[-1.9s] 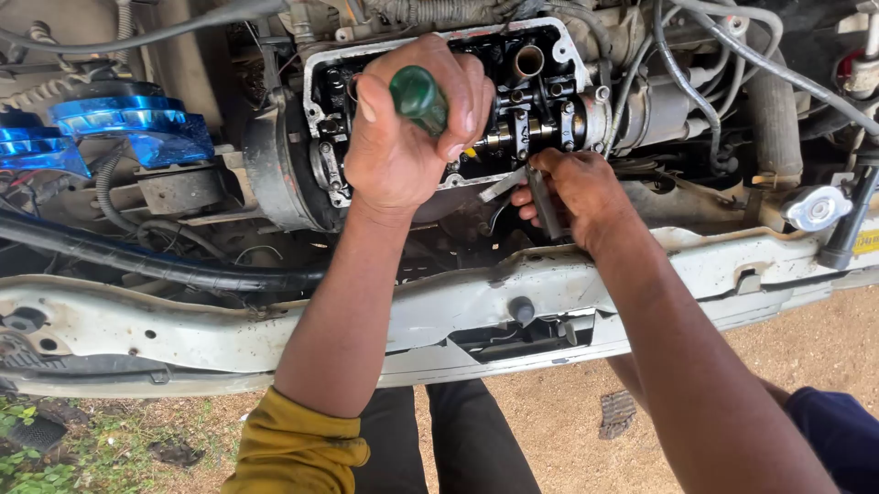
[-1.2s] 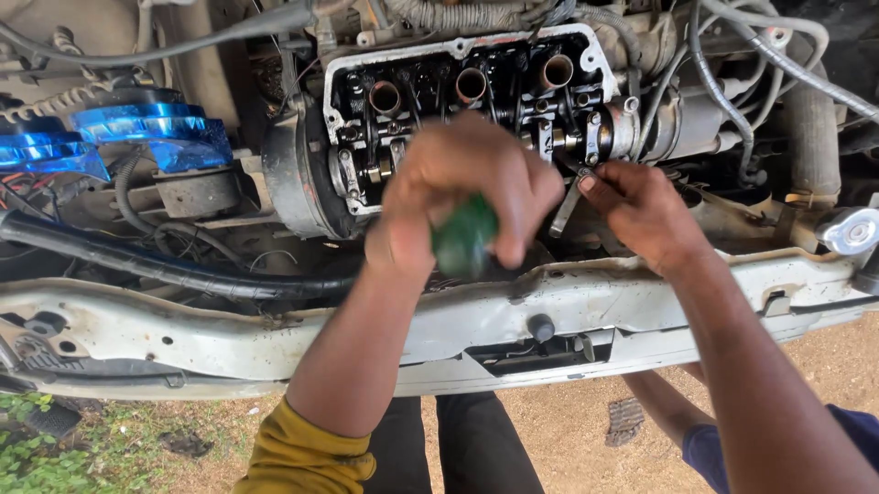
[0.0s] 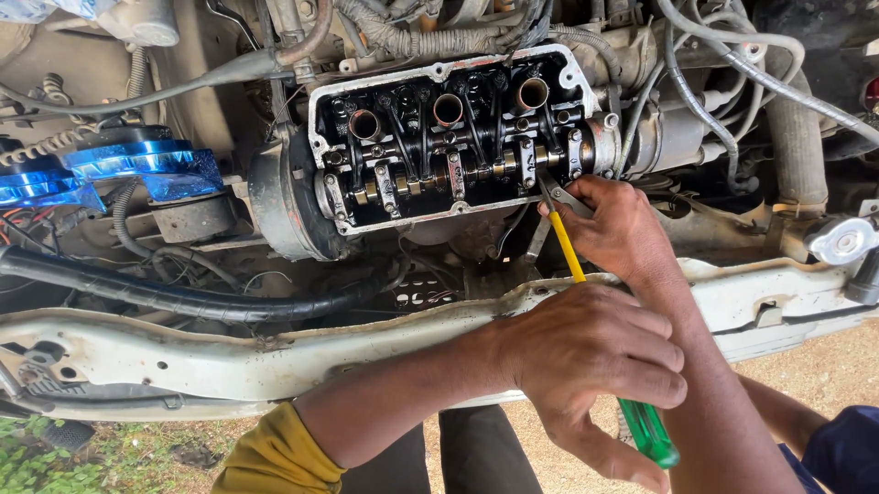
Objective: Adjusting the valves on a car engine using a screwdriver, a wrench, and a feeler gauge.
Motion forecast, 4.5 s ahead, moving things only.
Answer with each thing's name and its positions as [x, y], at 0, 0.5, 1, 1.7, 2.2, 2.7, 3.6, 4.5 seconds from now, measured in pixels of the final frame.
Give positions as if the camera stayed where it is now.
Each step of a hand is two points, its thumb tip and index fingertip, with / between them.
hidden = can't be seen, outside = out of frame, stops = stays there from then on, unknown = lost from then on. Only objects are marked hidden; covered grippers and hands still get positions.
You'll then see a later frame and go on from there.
steel feeler gauge set: [560, 203] [562, 201] [562, 200] [545, 220] stops
left hand: outside/[655, 405] outside/[645, 400] [652, 472]/[649, 385] [642, 472]/[637, 381] [651, 467]/[652, 388] [667, 457]/[672, 415] outside/[650, 399] [665, 487]/[658, 394]
right hand: [542, 210]/[566, 212] [555, 202]/[563, 206] [554, 201]/[564, 204] [554, 197]/[569, 223] [557, 194]/[573, 220] [551, 190]/[568, 211] [551, 194]/[566, 211] [559, 197]/[571, 216]

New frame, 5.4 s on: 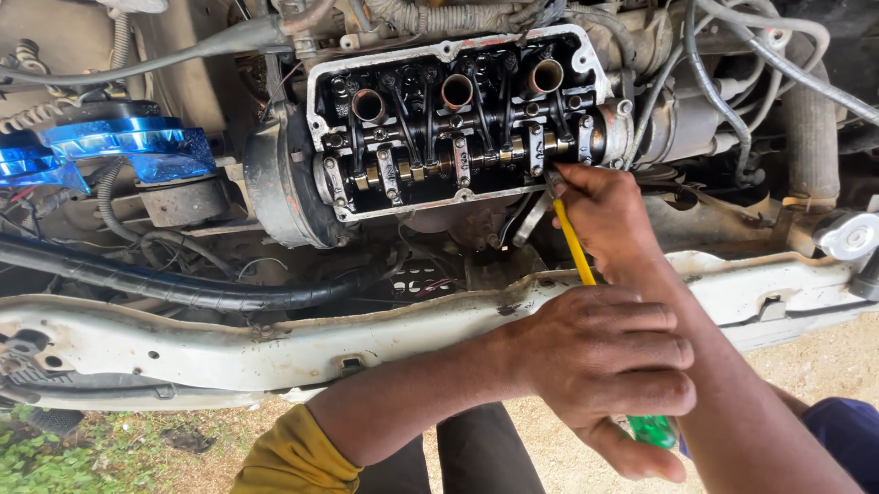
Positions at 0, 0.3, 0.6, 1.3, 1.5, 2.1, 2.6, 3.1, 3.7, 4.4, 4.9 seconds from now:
left hand: [679, 484]/[663, 393] [674, 478]/[665, 392] [673, 477]/[666, 393] [688, 478]/[664, 412] [694, 461]/[668, 418] [689, 471]/[667, 423] [675, 455]/[661, 414] [672, 466]/[662, 415] [664, 478]/[654, 420] [666, 467]/[654, 419] [652, 485]/[651, 402]

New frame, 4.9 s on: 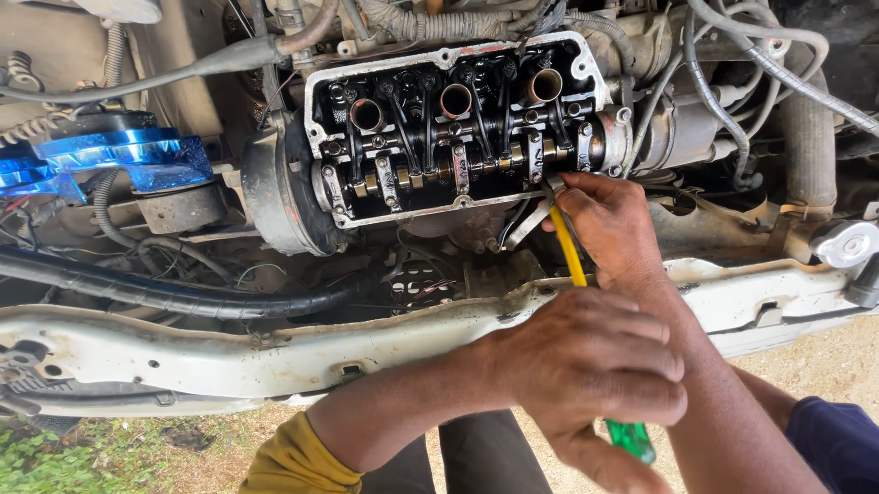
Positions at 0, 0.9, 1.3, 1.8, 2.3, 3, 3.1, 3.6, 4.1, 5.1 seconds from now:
screwdriver with green handle and yellow shaft: [585, 299] [257, 428] [345, 410] [366, 393] [565, 364] [642, 281] [639, 278] [631, 279] stops
steel feeler gauge set: [545, 204] [558, 184] [550, 188] [560, 200] [587, 192] [566, 206] [566, 204] [569, 202] [569, 201] [578, 201]
left hand: outside/[658, 410] outside outside outside [654, 488]/[641, 473] [769, 397]/[774, 372] [766, 389]/[761, 368] [756, 397]/[746, 382] [749, 409]/[754, 392] [751, 427]/[756, 397]
right hand: [564, 193]/[555, 182] [571, 153]/[572, 160] [575, 154]/[575, 161] [571, 162]/[568, 171] [591, 158]/[578, 164] [568, 185]/[567, 196] [574, 180]/[569, 194] [582, 175]/[576, 190] [583, 172]/[576, 186] [580, 174]/[567, 175]

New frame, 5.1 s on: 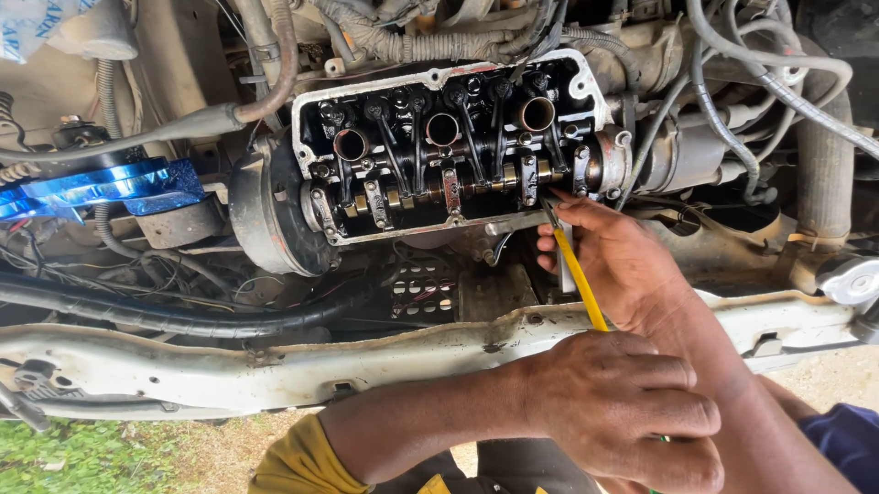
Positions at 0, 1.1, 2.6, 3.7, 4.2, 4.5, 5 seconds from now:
screwdriver with green handle and yellow shaft: [602, 329] [596, 331] [347, 237] [335, 227] stops
left hand: outside/[706, 469] outside/[694, 473] [44, 264]/[234, 273] [104, 257]/[285, 242] [111, 250]/[286, 240] [105, 248]/[284, 237] [109, 243]/[291, 234]

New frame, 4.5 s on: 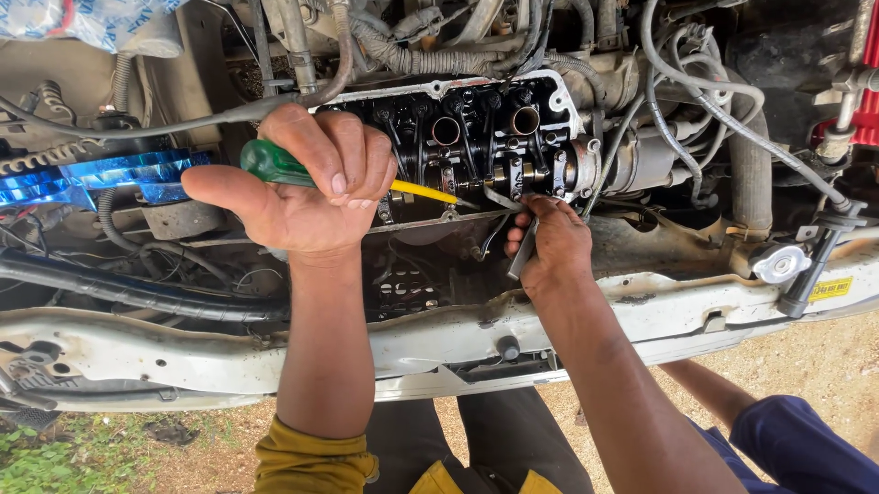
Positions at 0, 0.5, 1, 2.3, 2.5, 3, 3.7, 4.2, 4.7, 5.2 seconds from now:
screwdriver with green handle and yellow shaft: [374, 181] [377, 180] [381, 176] [584, 317] [585, 313] [585, 313] [583, 314] [581, 347] [442, 248] [469, 202]
steel feeler gauge set: [526, 221] [524, 221] [514, 218] [563, 245] [560, 245] [558, 246] [556, 244] [562, 249] [568, 240] [544, 228]
left hand: [182, 186]/[330, 188] [186, 182]/[335, 187] [194, 184]/[341, 186] [662, 424]/[660, 416] [662, 429]/[657, 413] [664, 421]/[651, 408] [650, 459]/[659, 406] [654, 461]/[659, 438] [479, 286]/[464, 279] [492, 222]/[480, 226]
right hand: [532, 197]/[529, 199] [531, 195]/[530, 196] [525, 190]/[523, 190] [584, 219]/[568, 233] [580, 219]/[564, 233] [580, 218]/[565, 233] [577, 217]/[563, 231] [579, 226]/[568, 235] [562, 205]/[552, 220] [556, 195]/[546, 195]

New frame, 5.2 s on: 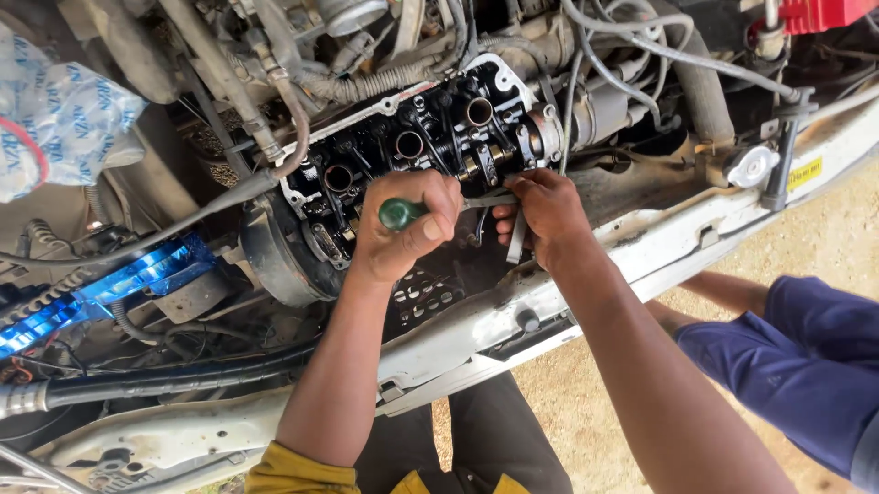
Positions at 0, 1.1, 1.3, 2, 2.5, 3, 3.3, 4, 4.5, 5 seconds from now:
screwdriver with green handle and yellow shaft: [419, 217] [412, 219] [415, 216] [425, 224] [419, 231] [416, 235] [407, 233] [406, 233] [389, 236] [378, 226]
steel feeler gauge set: [515, 211] [495, 202] [493, 203] [490, 195] [488, 195] [485, 191] [487, 185] [484, 180] [502, 202] [569, 219]
left hand: [442, 230]/[439, 235] [417, 226]/[430, 230] [422, 224]/[433, 228] [430, 236]/[438, 237] [427, 241]/[437, 245] [420, 241]/[435, 246] [414, 240]/[431, 243] [411, 239]/[430, 245] [397, 238]/[420, 244] [390, 241]/[407, 244]
right hand: [516, 177]/[507, 179] [507, 168]/[506, 173] [503, 169]/[499, 171] [500, 166]/[495, 167] [498, 166]/[494, 166] [495, 167]/[497, 174] [497, 164]/[499, 171] [498, 163]/[496, 168] [509, 175]/[507, 186] [569, 167]/[569, 187]

